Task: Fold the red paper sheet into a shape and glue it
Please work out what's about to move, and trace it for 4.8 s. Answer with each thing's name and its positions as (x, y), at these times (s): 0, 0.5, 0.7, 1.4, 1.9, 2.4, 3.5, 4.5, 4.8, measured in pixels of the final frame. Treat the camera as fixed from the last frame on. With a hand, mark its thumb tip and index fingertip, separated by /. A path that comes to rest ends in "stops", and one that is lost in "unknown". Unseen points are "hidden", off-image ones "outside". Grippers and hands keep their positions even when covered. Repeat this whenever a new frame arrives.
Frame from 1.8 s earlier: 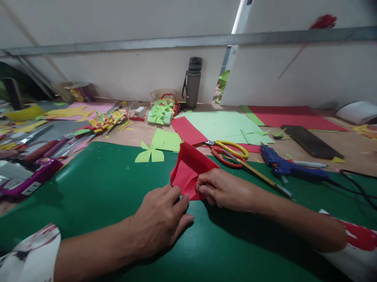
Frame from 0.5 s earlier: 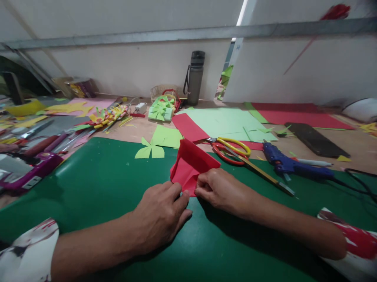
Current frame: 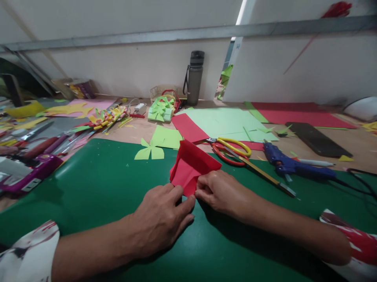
left hand: (192, 215)/(193, 202) (193, 216)/(191, 206) (193, 216)/(191, 205) (194, 220)/(195, 203) (194, 221)/(197, 206) (189, 219)/(194, 199) (195, 220)/(194, 203) (184, 195)/(186, 190) (179, 129)/(183, 126)
right hand: (200, 191)/(208, 198) (204, 190)/(208, 193) (206, 193)/(204, 196) (215, 217)/(206, 203) (216, 219)/(209, 206) (216, 216)/(207, 203) (204, 195)/(211, 198) (212, 190)/(217, 197) (224, 189)/(208, 182)

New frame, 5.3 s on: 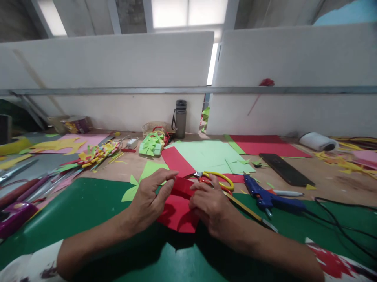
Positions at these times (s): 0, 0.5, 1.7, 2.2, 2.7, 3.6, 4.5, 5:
folded red paper: (180, 205) (192, 195) (194, 198) (194, 202) (182, 224) (187, 194) (196, 217) (196, 218)
left hand: (170, 182)/(180, 177) (191, 204)/(184, 206) (185, 212)/(181, 218) (184, 213)/(182, 218) (198, 213)/(190, 222) (204, 204)/(208, 205) (196, 204)/(202, 208) (187, 203)/(197, 208)
right hand: (199, 206)/(194, 212) (201, 196)/(200, 199) (202, 184)/(201, 192) (198, 200)/(190, 180) (195, 193)/(188, 180) (211, 197)/(197, 185) (216, 189)/(206, 192) (209, 192)/(219, 222)

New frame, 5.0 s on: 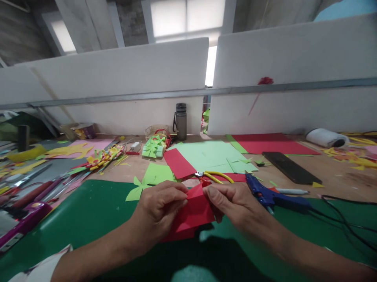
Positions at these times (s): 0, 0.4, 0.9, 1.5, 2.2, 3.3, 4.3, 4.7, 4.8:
left hand: (183, 198)/(193, 203) (185, 201)/(193, 205) (189, 206)/(197, 205) (203, 263)/(198, 187) (202, 254)/(198, 187) (195, 219)/(205, 204) (193, 211)/(198, 208) (193, 206)/(197, 205) (193, 205)/(197, 206)
right hand: (203, 187)/(214, 216) (198, 194)/(204, 210) (194, 203)/(201, 212) (195, 205)/(201, 202) (198, 212)/(187, 200) (199, 211)/(193, 221) (201, 210)/(192, 217) (197, 210)/(193, 212) (198, 208)/(195, 212)

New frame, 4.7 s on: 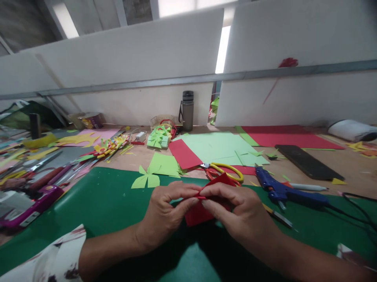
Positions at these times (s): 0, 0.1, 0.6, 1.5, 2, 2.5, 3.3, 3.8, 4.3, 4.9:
folded red paper: (203, 202) (205, 204) (206, 206) (205, 201) (206, 199) (207, 197) (205, 192) (207, 193) (207, 199) (206, 202)
left hand: (200, 197)/(205, 197) (200, 196)/(205, 197) (201, 198)/(208, 200) (199, 199)/(214, 190) (201, 200)/(212, 186) (201, 199)/(207, 191) (199, 191)/(206, 188) (202, 196)/(209, 191) (201, 197)/(210, 194) (197, 194)/(206, 196)
right hand: (204, 201)/(200, 203) (205, 199)/(202, 203) (209, 200)/(206, 196) (207, 197)/(200, 202) (207, 198)/(202, 203) (206, 197)/(203, 204) (207, 199)/(201, 203) (213, 199)/(204, 203) (213, 199)/(204, 203) (218, 194)/(213, 203)

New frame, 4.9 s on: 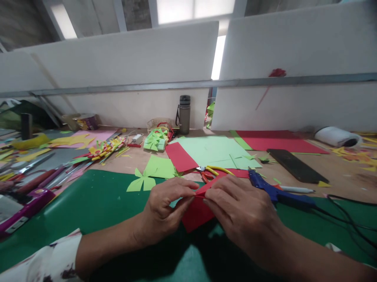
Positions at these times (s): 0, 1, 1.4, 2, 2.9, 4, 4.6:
folded red paper: (200, 204) (207, 202) (206, 205) (208, 198) (198, 198) (194, 202) (195, 212)
right hand: (212, 196)/(208, 205) (217, 189)/(214, 200) (216, 189)/(215, 197) (216, 181)/(217, 188) (212, 185)/(211, 182) (215, 195)/(212, 200) (209, 198)/(209, 202)

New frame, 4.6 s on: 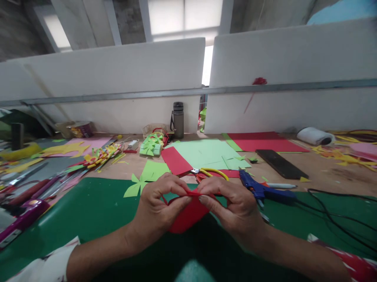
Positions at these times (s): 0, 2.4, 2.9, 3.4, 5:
folded red paper: (188, 209) hidden hidden (200, 212) (185, 187)

